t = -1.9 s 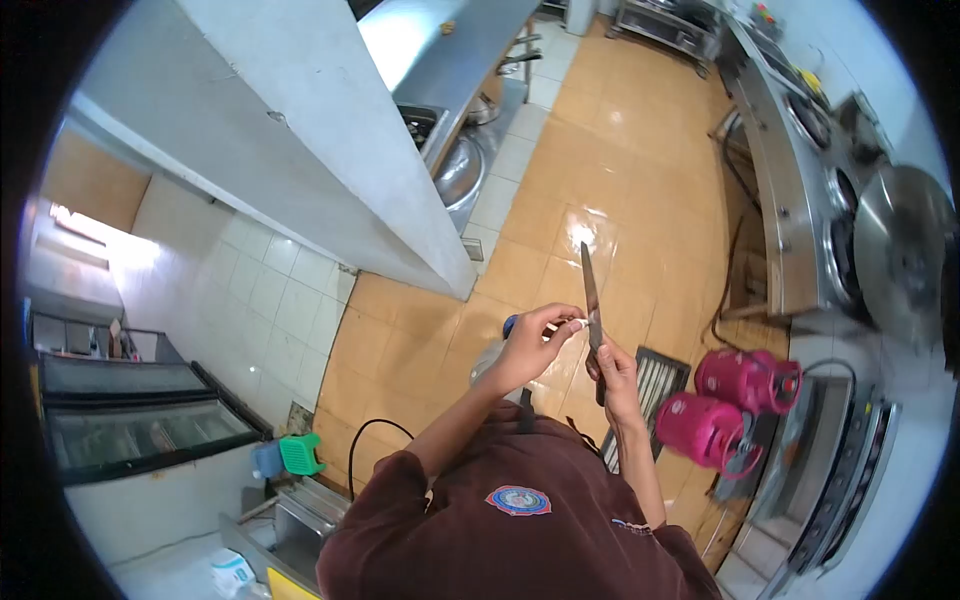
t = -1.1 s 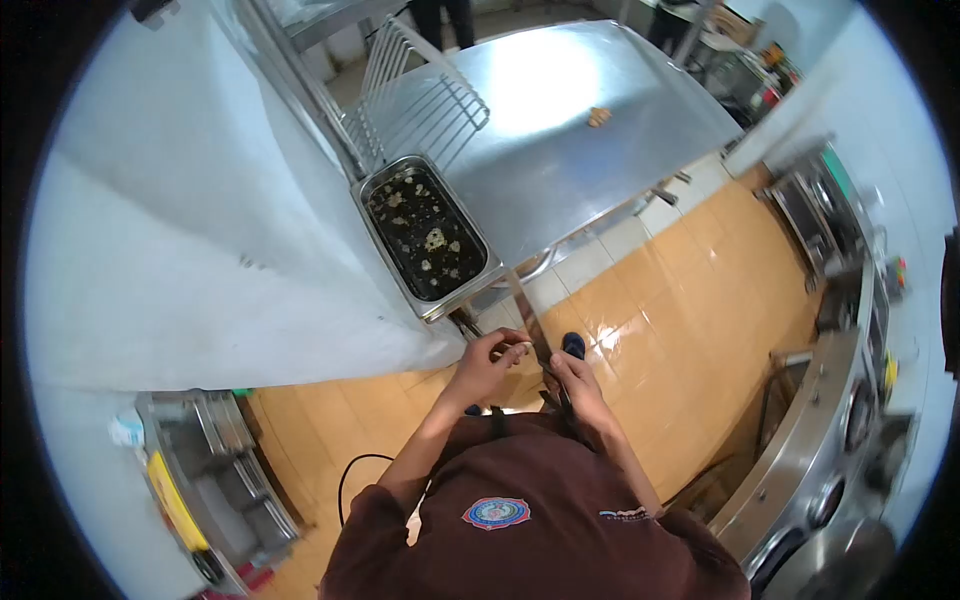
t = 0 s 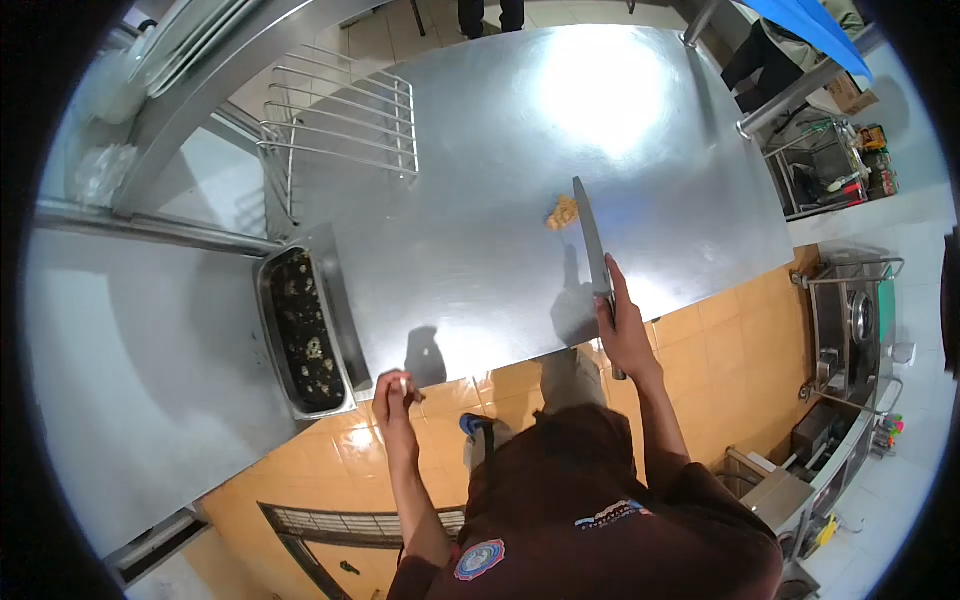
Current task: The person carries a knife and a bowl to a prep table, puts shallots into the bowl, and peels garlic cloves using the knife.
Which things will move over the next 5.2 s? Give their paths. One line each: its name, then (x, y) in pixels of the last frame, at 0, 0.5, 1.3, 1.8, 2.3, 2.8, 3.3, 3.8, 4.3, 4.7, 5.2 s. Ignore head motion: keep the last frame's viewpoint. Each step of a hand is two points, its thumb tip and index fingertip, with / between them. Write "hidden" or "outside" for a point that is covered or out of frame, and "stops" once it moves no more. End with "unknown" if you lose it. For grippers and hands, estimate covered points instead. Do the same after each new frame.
kitchen knife with black handle: (598, 271) (603, 232) (609, 233) (614, 231) (609, 235) (592, 258) (391, 478) (306, 552) (238, 544) (207, 511) (171, 500)
white garlic clove: (403, 385) (512, 275) (531, 270) (548, 210) (550, 215) (457, 342) (360, 519) (312, 555) (240, 536) (209, 504) (174, 493)
left hand: (395, 380)/(409, 380) (505, 267)/(518, 270) (525, 268)/(539, 261) (569, 213)/(553, 202) (571, 215)/(554, 208) (467, 338)/(460, 325) (361, 522)/(353, 510) (309, 557)/(309, 550) (241, 539)/(240, 534) (211, 509)/(209, 503) (178, 499)/(175, 494)
right hand: (602, 304)/(613, 259) (623, 268)/(617, 223) (631, 266)/(623, 222) (634, 267)/(629, 221) (631, 271)/(622, 226) (606, 276)/(591, 238) (413, 473)/(384, 467) (306, 548)/(300, 543) (235, 535)/(232, 534) (204, 508)/(207, 503) (169, 500)/(170, 494)

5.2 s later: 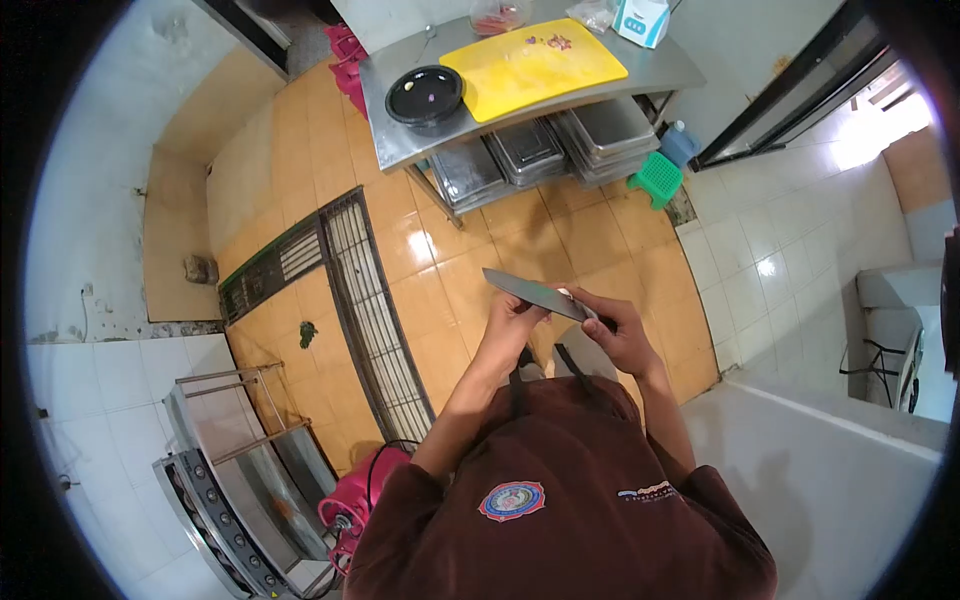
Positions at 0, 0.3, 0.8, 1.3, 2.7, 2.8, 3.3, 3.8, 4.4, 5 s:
kitchen knife with black handle: (555, 301) (555, 194) (569, 71) (540, 37) outside outside outside outside (536, 30) (535, 39)
white garlic clove: (562, 292) (561, 190) (549, 98) (538, 36) (495, 1) outside outside (492, 7) (491, 19) (500, 28)
left hand: (549, 306)/(558, 290) (552, 206)/(560, 189) (568, 74)/(571, 68) (539, 37)/(539, 38) outside/(495, 1) outside outside (491, 6)/(491, 6) (492, 18)/(491, 19) (501, 26)/(501, 27)
right hand: (580, 325)/(570, 293) (581, 211)/(570, 188) (593, 81)/(577, 67) (557, 42)/(543, 48) outside/(502, 11) outside/(505, 12) outside/(510, 12) (526, 0)/(528, 18) (546, 30)/(548, 45) (544, 41)/(542, 47)

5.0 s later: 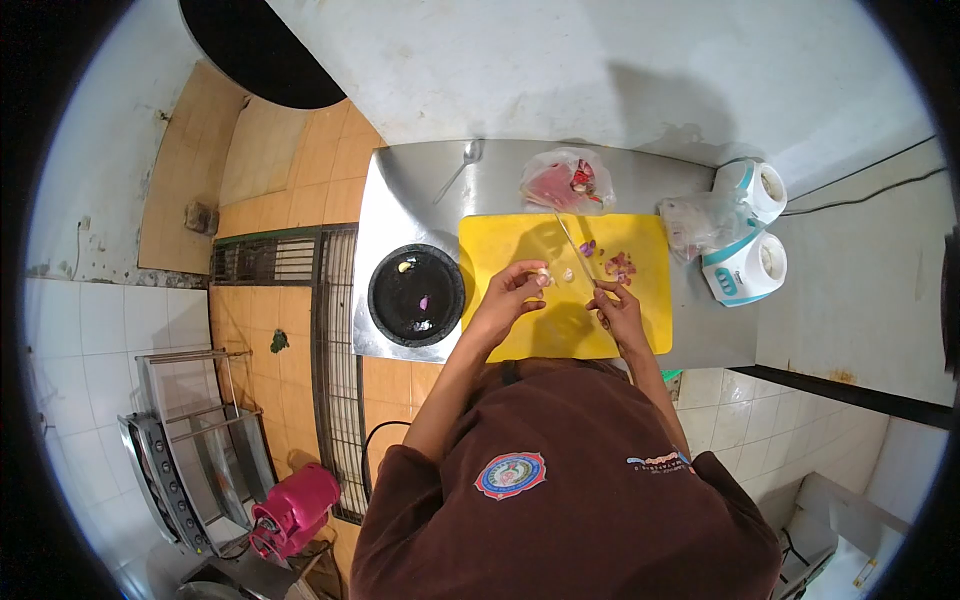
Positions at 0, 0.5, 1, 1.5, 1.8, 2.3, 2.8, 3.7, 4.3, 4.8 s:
kitchen knife with black handle: (590, 273) (594, 274) (567, 295) (555, 286) (571, 286) (590, 270) (592, 270) (553, 280) stops
white garlic clove: (542, 274) (546, 278) (549, 282) (550, 286) (553, 280) (558, 285) (551, 275) stops
right hand: (597, 290)/(592, 286) (601, 288)/(593, 282) (581, 313)/(572, 276) (578, 313)/(562, 285) (579, 304)/(566, 274) (599, 290)/(588, 267) (605, 289)/(596, 305) (572, 311)/(565, 275) (573, 320)/(565, 280) (573, 317)/(561, 287)

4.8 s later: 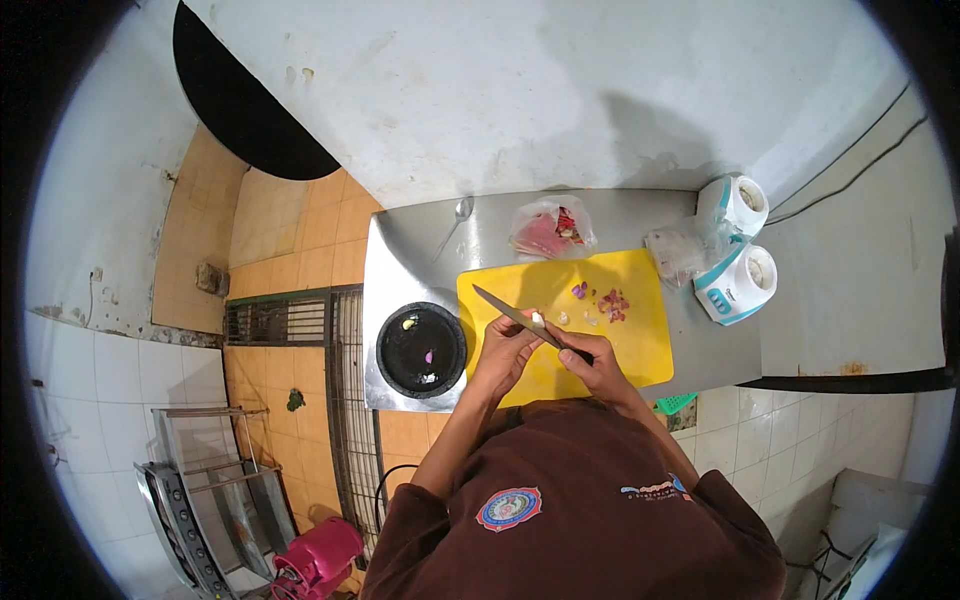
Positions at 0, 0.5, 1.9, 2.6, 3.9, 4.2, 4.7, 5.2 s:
kitchen knife with black handle: (538, 330) (556, 317) (547, 335) (559, 337) (622, 328) (627, 325) (625, 326) (615, 323)
white garlic clove: (537, 318) (536, 318) (542, 328) (554, 327) (593, 333) (594, 331) (602, 333) (604, 334)
left hand: (534, 328)/(534, 312) (531, 325)/(535, 313) (540, 335)/(538, 321) (553, 337)/(552, 324) (587, 332)/(594, 325) (587, 330)/(596, 323) (595, 333)/(601, 326) (598, 339)/(602, 331)
right hand: (562, 356)/(550, 330) (570, 340)/(556, 318) (566, 356)/(551, 334) (574, 349)/(561, 323) (637, 350)/(626, 376) (640, 345)/(626, 355) (634, 346)/(627, 330) (628, 345)/(617, 337)

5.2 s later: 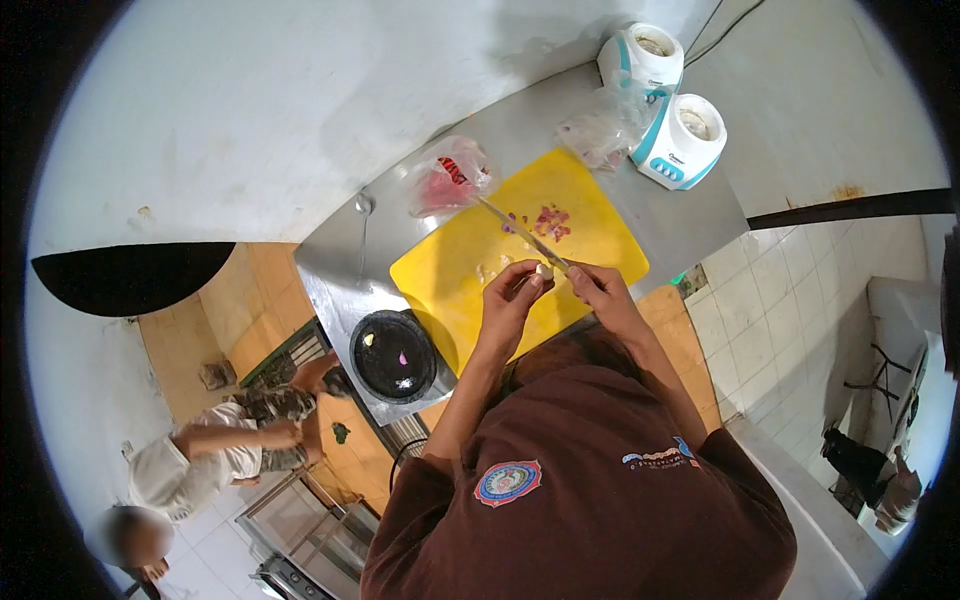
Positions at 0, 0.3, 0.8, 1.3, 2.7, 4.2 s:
kitchen knife with black handle: (549, 255) (547, 248) (515, 264) stops
white garlic clove: (543, 271) (531, 267) (511, 271) (505, 271) (502, 272) (493, 275)
left hand: (538, 280)/(540, 268) (526, 275)/(527, 261) (503, 279)/(507, 265) (501, 282)/(501, 263) (506, 284)/(502, 262) (495, 284)/(492, 270)
right hand: (572, 274)/(560, 267) (569, 266)/(564, 278) (540, 282)/(525, 268) (532, 281)/(518, 268) (530, 276)/(516, 260) (526, 270)/(513, 257)

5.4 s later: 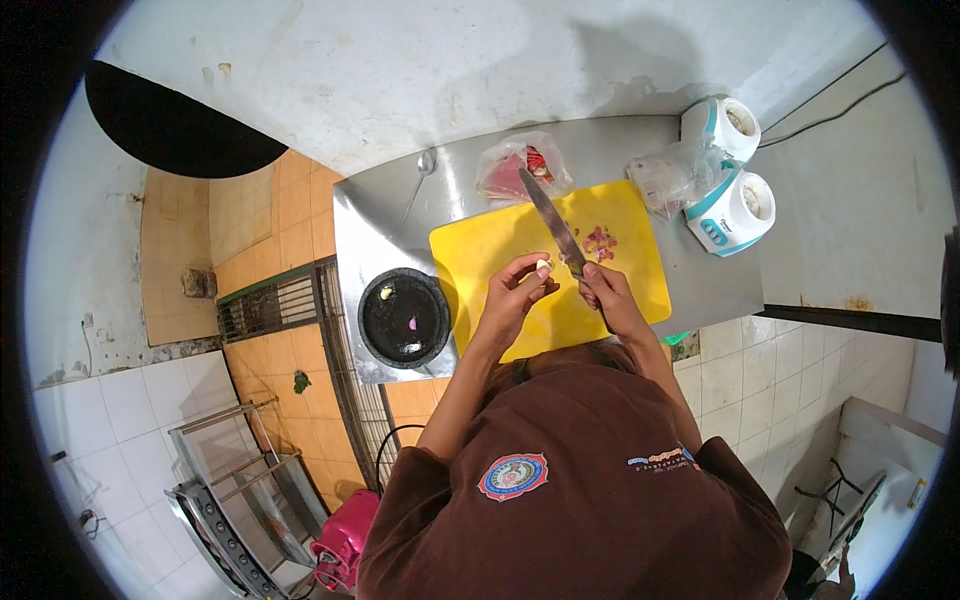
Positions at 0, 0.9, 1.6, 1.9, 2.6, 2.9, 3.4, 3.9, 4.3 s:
kitchen knife with black handle: (570, 252) (572, 258) (565, 266) (570, 259) (578, 261) (583, 271) (579, 286) (564, 281) (568, 268)
white garlic clove: (542, 265) (524, 274) (532, 279) (521, 277) (538, 279) (554, 271) (565, 275) stops
left hand: (544, 271)/(548, 259) (548, 268)/(551, 270) (558, 283)/(557, 285) (551, 278)/(546, 283) (559, 279)/(564, 272) stops
right hand: (587, 266)/(590, 294) (587, 268)/(580, 270) (583, 272)/(570, 281) (587, 267)/(579, 274) (591, 270)/(587, 275) (597, 279)/(586, 274) (591, 301)/(581, 269) (585, 301)/(579, 271) (587, 293)/(578, 275)

